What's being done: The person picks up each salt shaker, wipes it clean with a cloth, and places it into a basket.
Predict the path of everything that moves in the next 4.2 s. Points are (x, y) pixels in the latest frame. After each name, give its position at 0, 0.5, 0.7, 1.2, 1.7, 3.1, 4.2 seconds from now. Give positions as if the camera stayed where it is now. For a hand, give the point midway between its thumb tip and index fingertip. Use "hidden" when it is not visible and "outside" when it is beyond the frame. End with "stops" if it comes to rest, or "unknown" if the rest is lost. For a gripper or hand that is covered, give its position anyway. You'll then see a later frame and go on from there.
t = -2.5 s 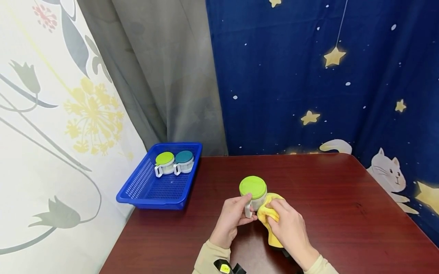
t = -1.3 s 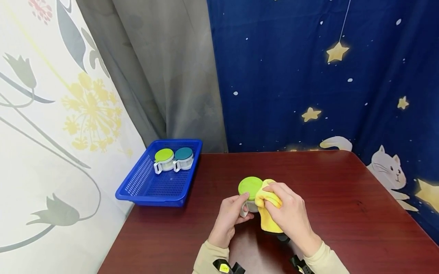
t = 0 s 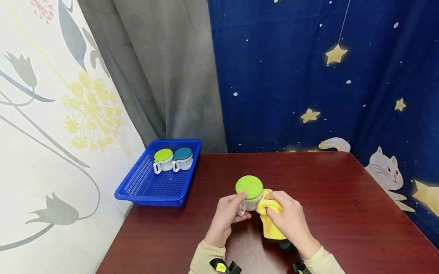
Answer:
salt shaker with green lid: (250, 193) (251, 196) (251, 196) (247, 196) (248, 194) (248, 199) (246, 201)
yellow cleaning cloth: (271, 215) (274, 199) (274, 199) (268, 207) (270, 217) (273, 212) (273, 220)
right hand: (264, 204) (268, 189) (268, 189) (263, 192) (263, 201) (265, 194) (263, 202)

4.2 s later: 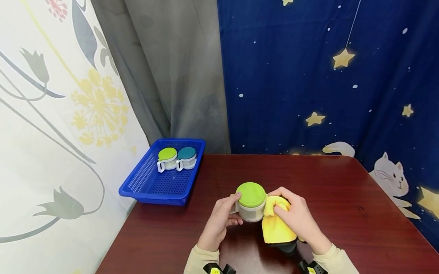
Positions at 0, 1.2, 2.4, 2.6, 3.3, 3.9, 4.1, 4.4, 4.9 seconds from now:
salt shaker with green lid: (251, 202) (255, 207) (257, 211) (258, 212) (256, 218) (257, 219) (258, 220) (258, 223) (260, 229)
yellow cleaning cloth: (277, 221) (276, 209) (280, 215) (281, 216) (285, 231) (284, 228) (284, 222) (285, 221) (288, 226)
left hand: (239, 200) (242, 208) (238, 212) (240, 213) (238, 215) (238, 215) (240, 216) (239, 217) (243, 222)
right hand: (268, 203) (269, 194) (268, 194) (267, 194) (261, 204) (262, 201) (263, 197) (263, 197) (262, 202)

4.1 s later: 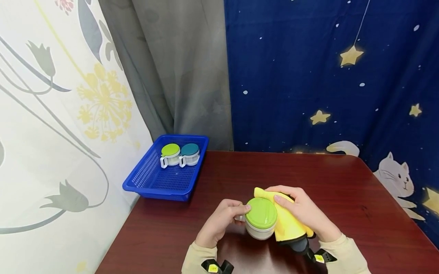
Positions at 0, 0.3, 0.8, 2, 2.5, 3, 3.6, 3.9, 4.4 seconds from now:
salt shaker with green lid: (261, 218) (261, 221) (263, 227) (264, 232) (267, 238) (262, 224) (260, 200) (261, 196) (265, 193)
yellow cleaning cloth: (287, 221) (289, 220) (291, 225) (292, 233) (292, 229) (291, 238) (282, 221) (280, 216) (284, 207)
left hand: (243, 213) (242, 215) (246, 219) (248, 219) (252, 221) (246, 214) (241, 200) (243, 201) (250, 203)
right hand: (267, 195) (266, 196) (265, 200) (267, 207) (267, 206) (263, 208) (271, 193) (274, 190) (279, 184)

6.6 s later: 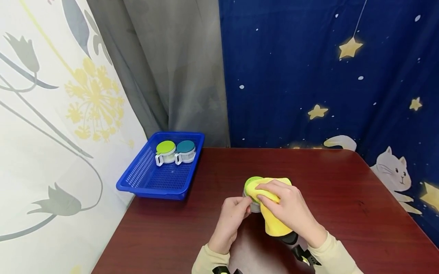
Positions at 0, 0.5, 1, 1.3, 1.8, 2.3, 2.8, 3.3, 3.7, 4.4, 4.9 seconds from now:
salt shaker with green lid: (252, 195) (254, 198) (258, 198) (257, 199) (256, 200) (255, 202) (256, 201) (253, 197) (241, 187) (199, 163) (181, 156)
yellow cleaning cloth: (274, 207) (273, 207) (275, 206) (276, 206) (271, 211) (271, 210) (275, 204) (283, 198) (292, 196) (297, 198) (303, 199)
left hand: (247, 208) (249, 209) (250, 210) (251, 208) (251, 212) (252, 212) (247, 209) (236, 201) (222, 190) (185, 162) (167, 153)
right hand: (253, 194) (255, 192) (264, 183) (260, 187) (250, 195) (256, 187) (264, 182) (276, 174) (286, 172) (293, 177) (300, 178)

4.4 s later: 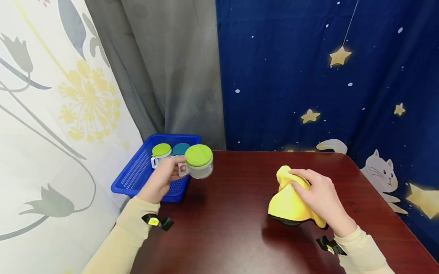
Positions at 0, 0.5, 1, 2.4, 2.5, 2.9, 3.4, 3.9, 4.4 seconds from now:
salt shaker with green lid: (199, 161) (181, 155) (166, 153) (159, 170) stops
yellow cleaning cloth: (292, 198) (297, 199) (300, 201) (317, 202) (317, 202) (321, 204) (328, 198) (341, 192) (339, 205)
left hand: (183, 163) (164, 154) (148, 152) (142, 171) (142, 171) (140, 169) (139, 159) (153, 156) (179, 161)
right hand: (287, 177) (294, 178) (296, 181) (314, 182) (315, 182) (319, 183) (323, 177) (337, 172) (336, 186)

